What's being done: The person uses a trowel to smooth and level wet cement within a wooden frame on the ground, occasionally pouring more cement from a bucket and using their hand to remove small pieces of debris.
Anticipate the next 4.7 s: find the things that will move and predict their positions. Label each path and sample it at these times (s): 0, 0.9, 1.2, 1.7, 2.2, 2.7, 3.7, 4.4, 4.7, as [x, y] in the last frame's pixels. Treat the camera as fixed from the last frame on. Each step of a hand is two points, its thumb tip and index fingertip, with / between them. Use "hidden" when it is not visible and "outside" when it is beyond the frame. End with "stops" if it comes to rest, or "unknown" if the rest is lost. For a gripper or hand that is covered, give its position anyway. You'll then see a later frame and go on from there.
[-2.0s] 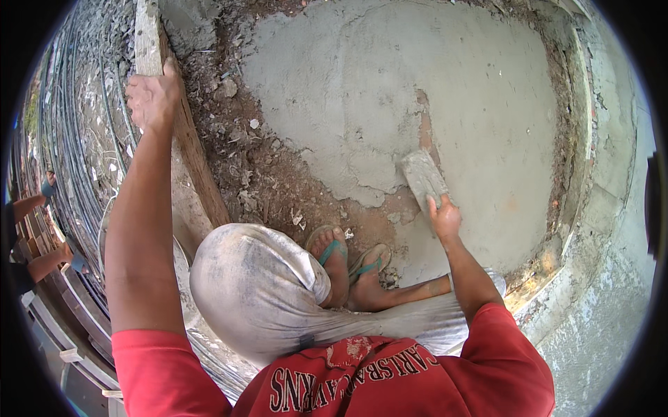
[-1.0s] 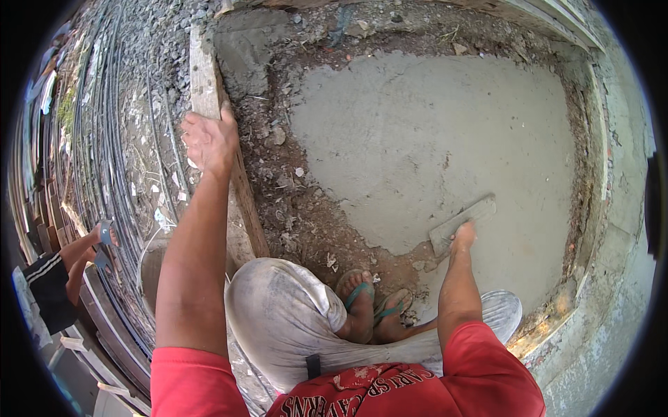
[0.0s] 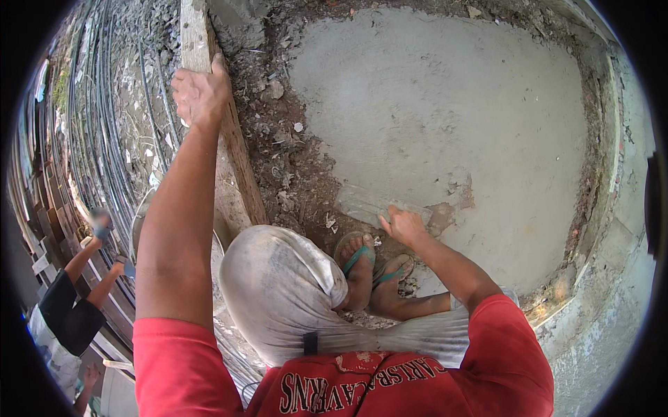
rectangular cement trowel: [381, 208] [484, 307] [491, 297] [506, 286] [241, 252] [259, 289] [253, 288] [321, 352] [479, 278]
gray bucket of wet cement: [142, 224] [142, 224] [142, 224] [185, 244] [205, 295] [191, 258] [209, 272] [189, 278] [189, 278]
left hand: [222, 57]/[185, 77] [279, 180]/[280, 157] [238, 106]/[235, 87] [148, 196]/[141, 185] [163, 255]/[159, 241] [149, 234]/[158, 227] [165, 267]/[181, 255] [145, 270]/[143, 263] [282, 284]/[265, 267]
right hand: [384, 220]/[396, 217] [483, 317]/[490, 316] [491, 308]/[502, 305] [507, 296]/[518, 289] [241, 278]/[248, 270] [230, 298]/[234, 286] [233, 297]/[247, 286] [324, 377]/[358, 338] [460, 288]/[473, 283]

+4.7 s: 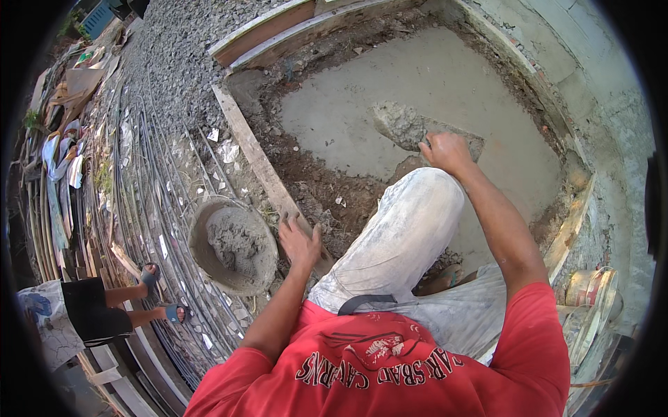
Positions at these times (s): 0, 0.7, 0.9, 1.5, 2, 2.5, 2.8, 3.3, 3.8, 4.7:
rectangular cement trowel: [428, 133] [459, 148] [431, 169] [431, 151] [432, 181] [439, 200] [434, 164] [389, 233] [385, 237] [427, 157]
small cement-covered stone: hidden hidden hidden [393, 168] [393, 168] [388, 160] [308, 173] hidden hidden hidden
left hand: [314, 227]/[299, 215] [306, 220]/[282, 209] [309, 214]/[286, 202] [308, 219]/[286, 205] [366, 190]/[365, 179] [388, 175]/[390, 171] [309, 177]/[303, 175] [293, 205]/[273, 193] [296, 205]/[276, 192] [293, 209]/[273, 195]
right hand: [423, 147]/[434, 146] [454, 164]/[461, 169] [432, 184]/[440, 185] [433, 154]/[440, 152] [440, 181]/[444, 185] [441, 201]/[447, 207] [431, 161]/[437, 164] [393, 239]/[401, 239] [390, 241]/[398, 241] [431, 152]/[435, 161]

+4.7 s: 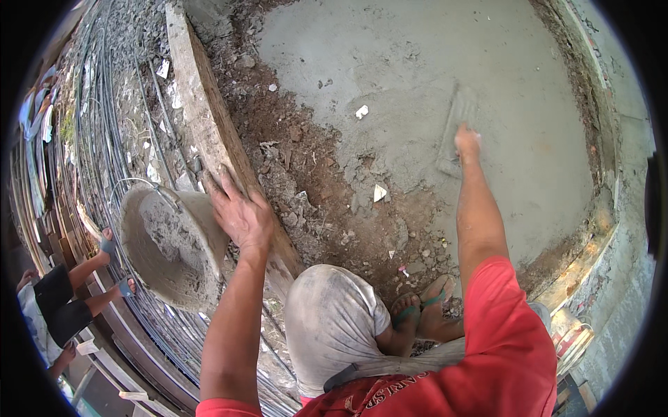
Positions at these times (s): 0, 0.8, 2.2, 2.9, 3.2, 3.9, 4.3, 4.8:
rectangular cement trowel: [457, 127] [411, 229] [379, 230] [572, 310] [555, 307] [544, 280] [549, 259] [548, 259]
gray bucket of wet cement: [173, 246] [173, 246] [173, 246] [173, 246] [173, 246] [173, 246] [185, 236] [184, 217]
left hand: [249, 189]/[220, 168] [361, 135]/[354, 125] [198, 325]/[187, 326] [377, 185]/[369, 175] [368, 170]/[360, 167] [380, 185]/[375, 180] [243, 281]/[236, 271] [197, 254]/[196, 248]
right hand: [465, 124]/[466, 136] [411, 239]/[419, 240] [386, 237]/[396, 234] [558, 323]/[560, 324] [549, 321]/[550, 314] [540, 291]/[546, 280] [549, 270]/[559, 259] [549, 267]/[558, 257]

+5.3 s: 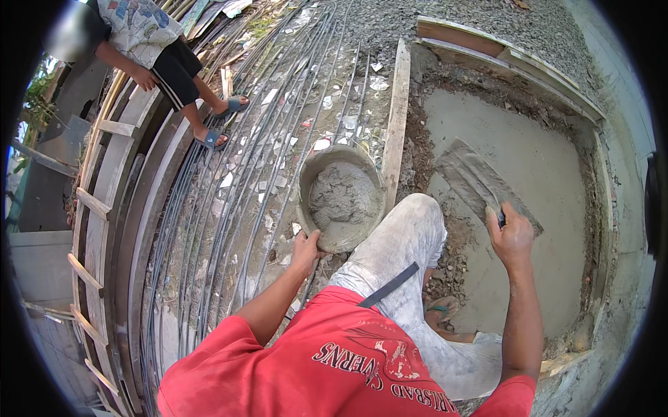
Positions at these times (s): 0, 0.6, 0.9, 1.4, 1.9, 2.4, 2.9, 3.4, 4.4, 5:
rectangular cement trowel: [487, 190] [387, 153] [378, 182] [374, 204] [374, 220] [521, 248] [504, 273] [558, 356] [562, 338] [561, 344]
left hand: [313, 229]/[313, 229] [284, 230]/[265, 224] [289, 231]/[273, 225] [284, 233]/[269, 228] [281, 227]/[267, 222] [279, 222]/[266, 216] [447, 304]/[449, 294] [429, 337]/[435, 339] [415, 297]/[418, 290] [323, 281]/[319, 280]
right hand: [490, 213]/[502, 218] [373, 169]/[384, 172] [360, 189]/[374, 194] [349, 215]/[364, 221] [364, 212]/[378, 215] [526, 241]/[527, 245] [493, 284]/[501, 284] [557, 367]/[553, 368] [564, 348]/[557, 354] [567, 347]/[560, 351]

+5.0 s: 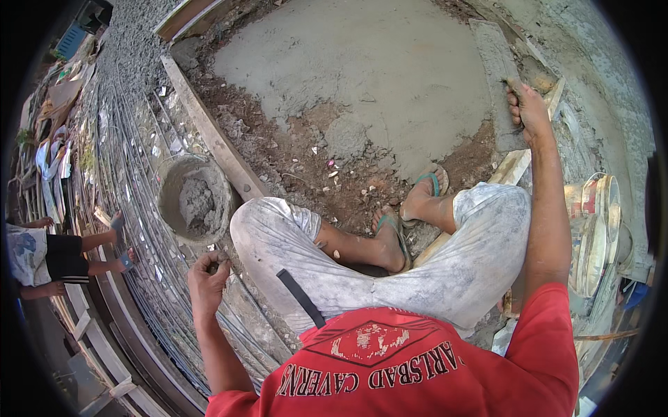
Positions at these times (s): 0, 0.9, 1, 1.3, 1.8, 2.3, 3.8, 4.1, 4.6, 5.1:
rectangular cement trowel: [501, 83] [409, 59] [404, 58] [382, 55] [506, 223] [463, 312] [460, 293] [443, 284] [435, 282] [432, 284]
left hand: [226, 262]/[226, 265] [273, 172]/[262, 167] [276, 172]/[264, 170] [275, 175]/[266, 175] [278, 176]/[268, 179] [267, 176]/[257, 174] [282, 305]/[294, 304] [378, 180]/[385, 168] [352, 196]/[361, 185] [368, 207]/[370, 197]
right hand: [511, 79]/[510, 90] [318, 43]/[328, 36] [316, 42]/[326, 36] [377, 62]/[384, 57] [511, 254]/[521, 238] [449, 332]/[465, 328] [448, 308]/[447, 308] [433, 297]/[438, 303] [435, 294]/[437, 297] [436, 294]/[436, 296]

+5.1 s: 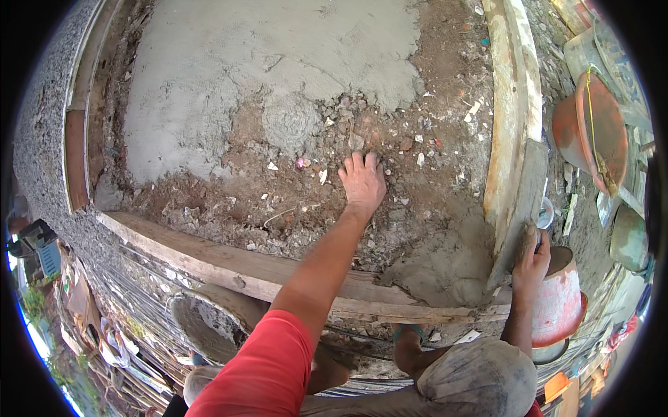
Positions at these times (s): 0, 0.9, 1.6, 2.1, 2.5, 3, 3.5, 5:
rectangular cement trowel: [520, 217] [521, 215] [516, 212] [516, 210] [517, 215] [522, 184] [518, 213] [515, 209]
small red and white scrap: hidden hidden hidden hidden hidden hidden [433, 143] [393, 131]
left hand: [381, 170]/[375, 158] [411, 93]/[404, 79] [367, 152]/[360, 138] [390, 167]/[370, 158] [391, 206]/[391, 193] [598, 214]/[593, 177] [413, 154]/[404, 133] [409, 147]/[401, 155]
right hand: [532, 232]/[531, 227] [530, 232]/[534, 226] [528, 227]/[532, 221] [528, 226]/[532, 223] [522, 228]/[526, 230] [519, 235]/[528, 231] [525, 228]/[528, 231] [520, 227]/[525, 229]

